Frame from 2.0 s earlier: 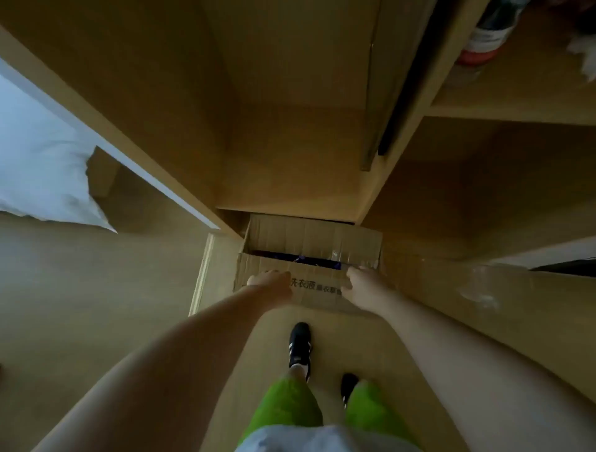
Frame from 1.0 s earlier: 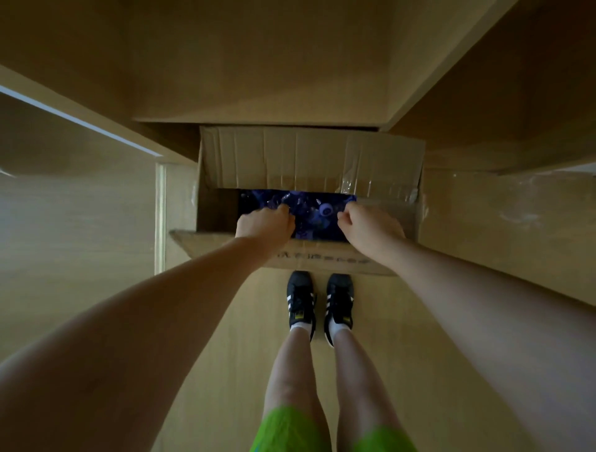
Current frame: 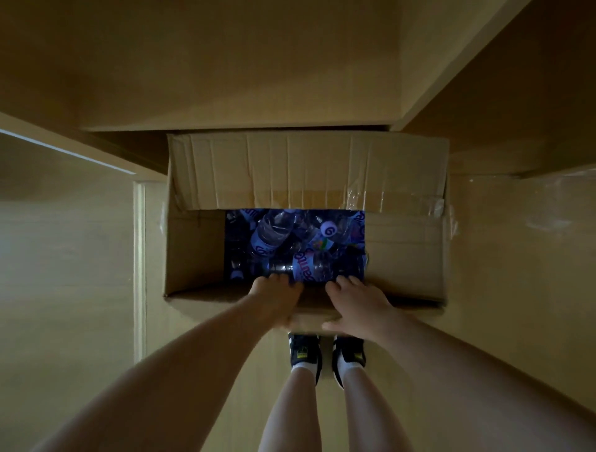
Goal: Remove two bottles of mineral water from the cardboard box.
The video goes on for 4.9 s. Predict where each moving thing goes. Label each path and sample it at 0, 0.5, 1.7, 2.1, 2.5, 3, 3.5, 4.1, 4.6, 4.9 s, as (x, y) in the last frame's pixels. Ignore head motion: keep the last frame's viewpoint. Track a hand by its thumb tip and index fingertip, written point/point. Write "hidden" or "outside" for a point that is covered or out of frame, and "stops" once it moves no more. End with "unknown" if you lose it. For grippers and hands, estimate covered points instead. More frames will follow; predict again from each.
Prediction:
left hand: (292, 318)/(297, 282) (273, 199)/(280, 199) (269, 274)/(279, 260) unknown
right hand: (322, 317)/(329, 289) (354, 215)/(348, 208) (351, 277)/(345, 269) unknown

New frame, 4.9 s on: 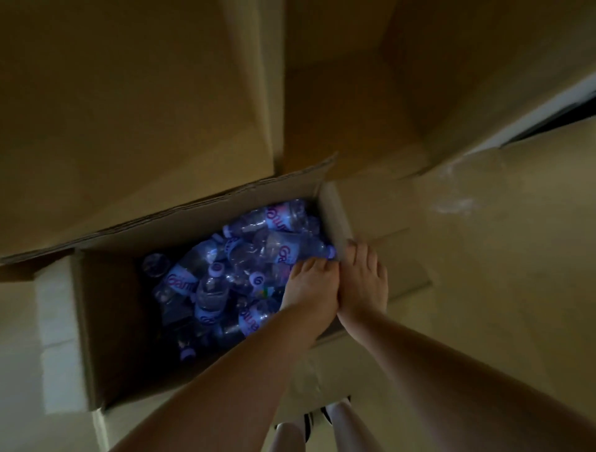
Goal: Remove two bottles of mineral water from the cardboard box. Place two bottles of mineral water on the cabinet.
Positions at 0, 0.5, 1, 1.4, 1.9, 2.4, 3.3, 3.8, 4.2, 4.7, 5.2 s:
cardboard box: (223, 294) (232, 279) (233, 290) stops
water bottle with purple cap: (291, 248) (291, 248) (291, 248) (286, 250) (287, 248) (257, 283) (159, 327) (167, 324) (162, 324) (164, 322) (107, 399)
water bottle with purple cap: (211, 294) (211, 294) (211, 294) (211, 294) (211, 294) (211, 294) (211, 294) (202, 294) (201, 307) (213, 303) (157, 342)
left hand: (333, 278)/(335, 262) (356, 272)/(369, 248) (279, 313)/(282, 295) (231, 315)/(238, 310) (210, 306)/(216, 296) (270, 304)/(237, 261) (171, 319)/(150, 324) (179, 314)/(158, 319) (168, 316)/(170, 311) (164, 313)/(186, 314) (107, 380)/(112, 381)
right hand: (337, 266)/(349, 238) (364, 272)/(359, 273) (304, 303)/(301, 295) (283, 236)/(278, 243) (289, 230)/(277, 240) (235, 283)/(244, 277) (203, 320)/(216, 312) (186, 296)/(203, 276) (166, 277)/(182, 282) (184, 290)/(204, 299) (104, 353)/(165, 308)

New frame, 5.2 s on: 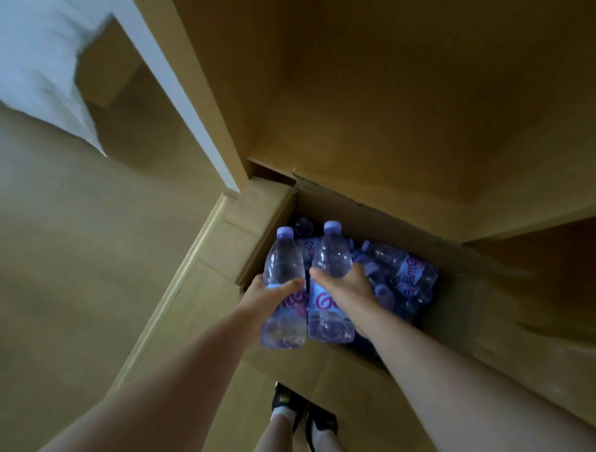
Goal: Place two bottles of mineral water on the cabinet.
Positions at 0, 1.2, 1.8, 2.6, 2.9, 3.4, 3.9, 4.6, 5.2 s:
water bottle with purple cap: (284, 291) outside outside outside outside outside outside outside outside
water bottle with purple cap: (332, 285) outside outside outside outside outside outside outside outside
left hand: (303, 283)/(293, 283) outside outside outside outside outside outside outside outside
right hand: (308, 266)/(337, 268) outside outside outside outside outside outside outside outside

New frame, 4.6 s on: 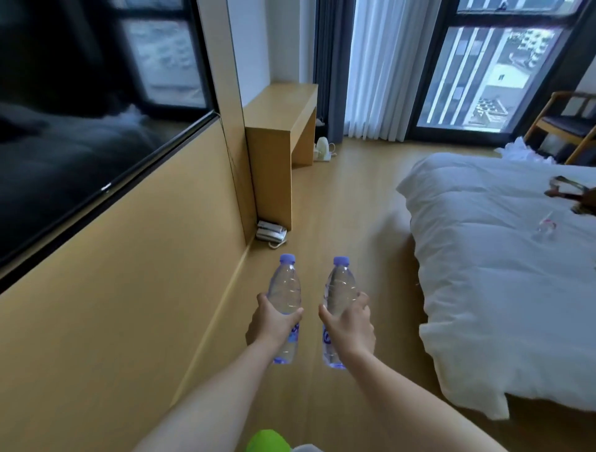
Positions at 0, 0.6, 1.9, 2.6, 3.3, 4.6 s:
water bottle with purple cap: (285, 310) (286, 190) (286, 110) (265, 98) (248, 100) (230, 105)
water bottle with purple cap: (339, 313) (323, 194) (301, 112) (270, 100) (252, 98) (235, 101)
left hand: (302, 307)/(269, 297) (297, 188)/(280, 189) (289, 102)/(284, 111) (270, 99)/(261, 99) (251, 101)/(242, 99) (248, 113)/(245, 114)
right hand: (321, 301)/(357, 294) (311, 184)/(334, 188) (294, 103)/(301, 107) (270, 98)/(266, 96) (253, 96)/(250, 98) (246, 107)/(244, 110)

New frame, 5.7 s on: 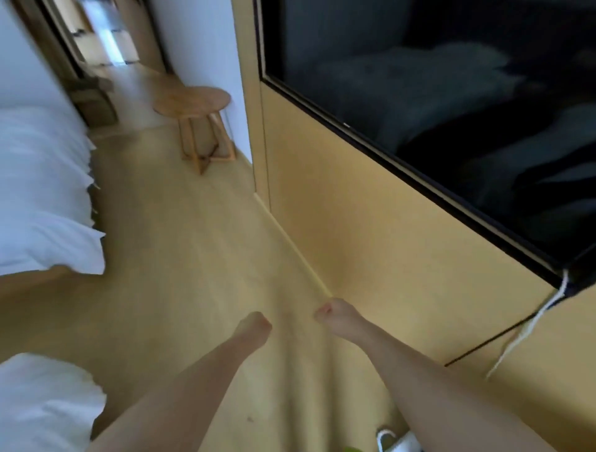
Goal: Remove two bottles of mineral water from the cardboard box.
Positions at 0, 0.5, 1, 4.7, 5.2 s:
left hand: (262, 326)/(264, 326) (198, 242)/(197, 245) (184, 188)/(183, 193) unknown
right hand: (317, 313)/(320, 323) (239, 229)/(246, 233) (216, 173)/(224, 177) unknown

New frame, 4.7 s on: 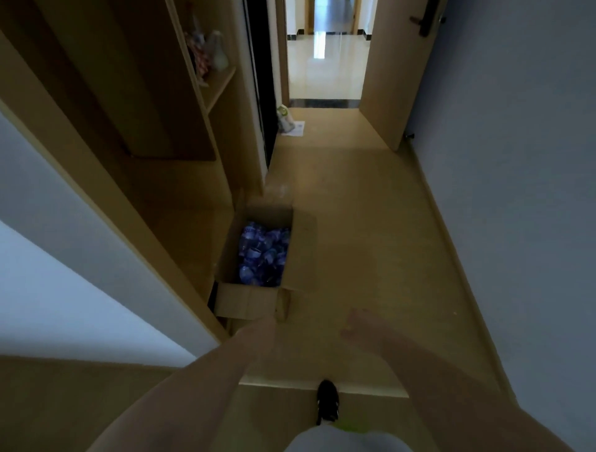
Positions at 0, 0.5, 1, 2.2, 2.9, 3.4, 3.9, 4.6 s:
water bottle with purple cap: hidden hidden hidden (250, 246) (252, 243) (266, 238) (267, 257) (262, 267)
water bottle with purple cap: hidden hidden hidden (243, 217) (243, 217) (243, 217) (244, 231) (248, 239)

